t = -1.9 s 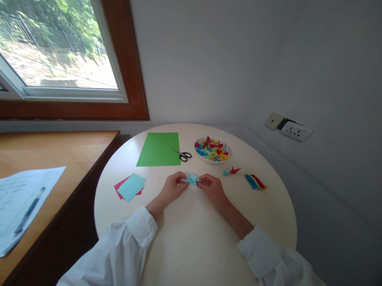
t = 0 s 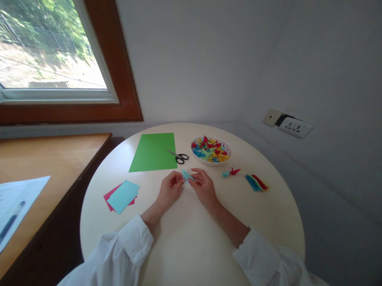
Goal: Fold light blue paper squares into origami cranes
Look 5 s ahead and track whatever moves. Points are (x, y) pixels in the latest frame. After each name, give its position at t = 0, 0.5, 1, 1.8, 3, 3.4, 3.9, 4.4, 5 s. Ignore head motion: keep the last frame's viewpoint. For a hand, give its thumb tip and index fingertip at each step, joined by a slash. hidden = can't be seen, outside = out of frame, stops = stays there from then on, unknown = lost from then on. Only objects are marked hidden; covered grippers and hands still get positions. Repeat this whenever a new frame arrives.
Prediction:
light blue origami crane: (187, 176) (189, 177) (188, 177) (188, 180) (188, 183) (189, 183) (190, 182) (190, 183) (189, 180)
right hand: (188, 180)/(191, 171) (191, 179)/(194, 172) (190, 179)/(190, 180) (189, 182)/(189, 184) (188, 184)/(189, 186) (188, 184)/(188, 186) (189, 183)/(190, 186) (191, 180)/(192, 182) (192, 179)/(192, 178)

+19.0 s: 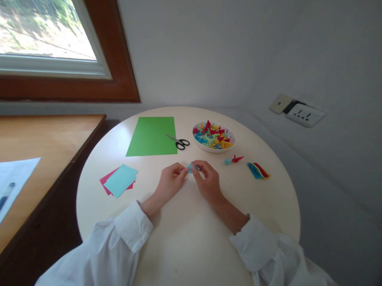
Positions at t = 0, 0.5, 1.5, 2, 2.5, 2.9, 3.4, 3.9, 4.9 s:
left hand: (189, 168)/(187, 174) (186, 167)/(185, 173) (184, 169)/(186, 166) (183, 168)/(185, 168) stops

